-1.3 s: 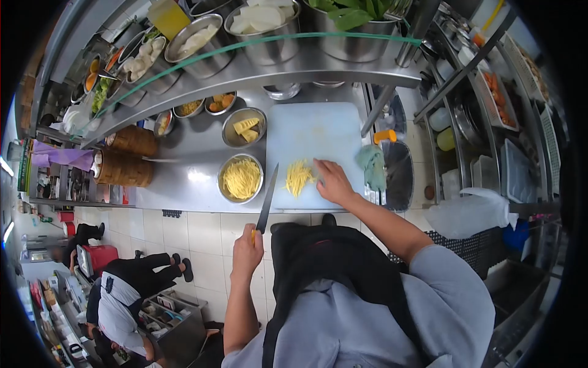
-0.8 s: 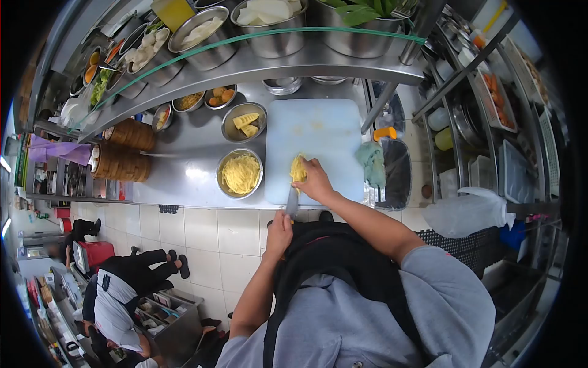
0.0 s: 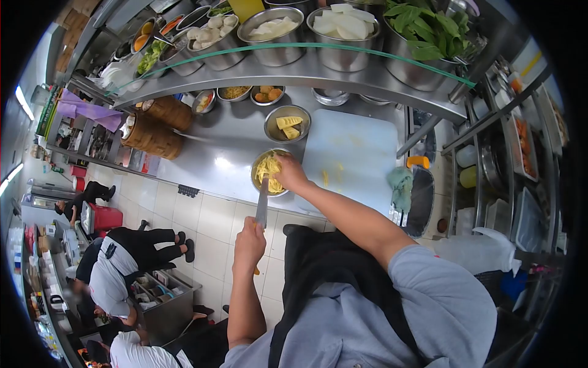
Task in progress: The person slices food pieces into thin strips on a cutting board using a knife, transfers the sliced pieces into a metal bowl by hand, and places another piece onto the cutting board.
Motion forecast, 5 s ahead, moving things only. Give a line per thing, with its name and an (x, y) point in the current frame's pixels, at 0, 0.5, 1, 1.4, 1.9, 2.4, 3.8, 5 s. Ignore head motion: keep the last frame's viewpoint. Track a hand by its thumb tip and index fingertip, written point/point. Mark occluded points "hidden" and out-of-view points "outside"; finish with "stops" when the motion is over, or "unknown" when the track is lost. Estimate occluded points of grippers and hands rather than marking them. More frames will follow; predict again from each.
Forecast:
kitchen knife with yellow handle: (262, 211) (255, 209) (250, 218) (239, 219) (299, 211) (322, 207) (246, 234) (307, 212)
small bunch of yellow strips: (330, 174) (330, 174) (330, 174) (330, 174) (332, 177) (342, 185) hidden hidden
left hand: (259, 225)/(256, 224) (250, 228)/(245, 227) (241, 231)/(243, 234) (233, 236)/(236, 235) (293, 225)/(293, 223) (311, 218)/(310, 215) (239, 249)/(242, 249) (293, 225)/(294, 222)
right hand: (273, 174)/(274, 153) (274, 178)/(266, 168) (269, 185)/(266, 170) (274, 176)/(266, 168) (346, 178)/(338, 170) (345, 195)/(351, 177) (275, 191)/(270, 175) (351, 202)/(353, 190)

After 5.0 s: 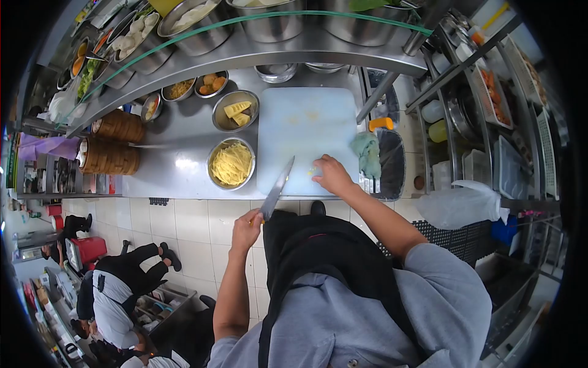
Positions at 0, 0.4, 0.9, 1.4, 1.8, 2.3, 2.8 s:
kitchen knife with yellow handle: (272, 198) (297, 201) (223, 208) (210, 235) (194, 224) (182, 207) (263, 197)
yellow bamboo shoot chunk: (237, 109) (237, 109) (237, 109) (237, 109) (230, 112) (226, 100) (289, 148)
left hand: (260, 215)/(261, 210) (285, 213)/(288, 210) (222, 218)/(226, 217) (209, 252)/(214, 248) (191, 242)/(196, 237) (180, 227)/(185, 223) (267, 219)/(263, 220)
right hand: (316, 178)/(315, 165) (318, 171)/(318, 167) (239, 176)/(234, 167) (225, 171)/(218, 158) (237, 115)/(227, 107) (228, 107)/(217, 92) (296, 153)/(289, 133)

